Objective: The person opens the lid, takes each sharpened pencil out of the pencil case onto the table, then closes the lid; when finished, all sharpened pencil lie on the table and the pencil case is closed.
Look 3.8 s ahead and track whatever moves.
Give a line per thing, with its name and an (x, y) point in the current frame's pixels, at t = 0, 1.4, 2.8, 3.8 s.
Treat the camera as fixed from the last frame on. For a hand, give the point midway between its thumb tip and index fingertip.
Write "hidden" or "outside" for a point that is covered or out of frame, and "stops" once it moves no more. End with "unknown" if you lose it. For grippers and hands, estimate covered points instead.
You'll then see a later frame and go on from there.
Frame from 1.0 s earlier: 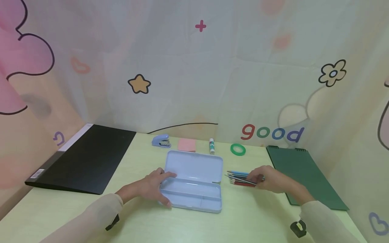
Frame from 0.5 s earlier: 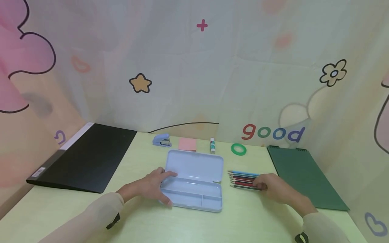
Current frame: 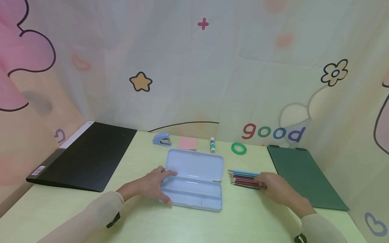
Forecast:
right hand: (255, 183) (220, 154) (213, 170) unknown

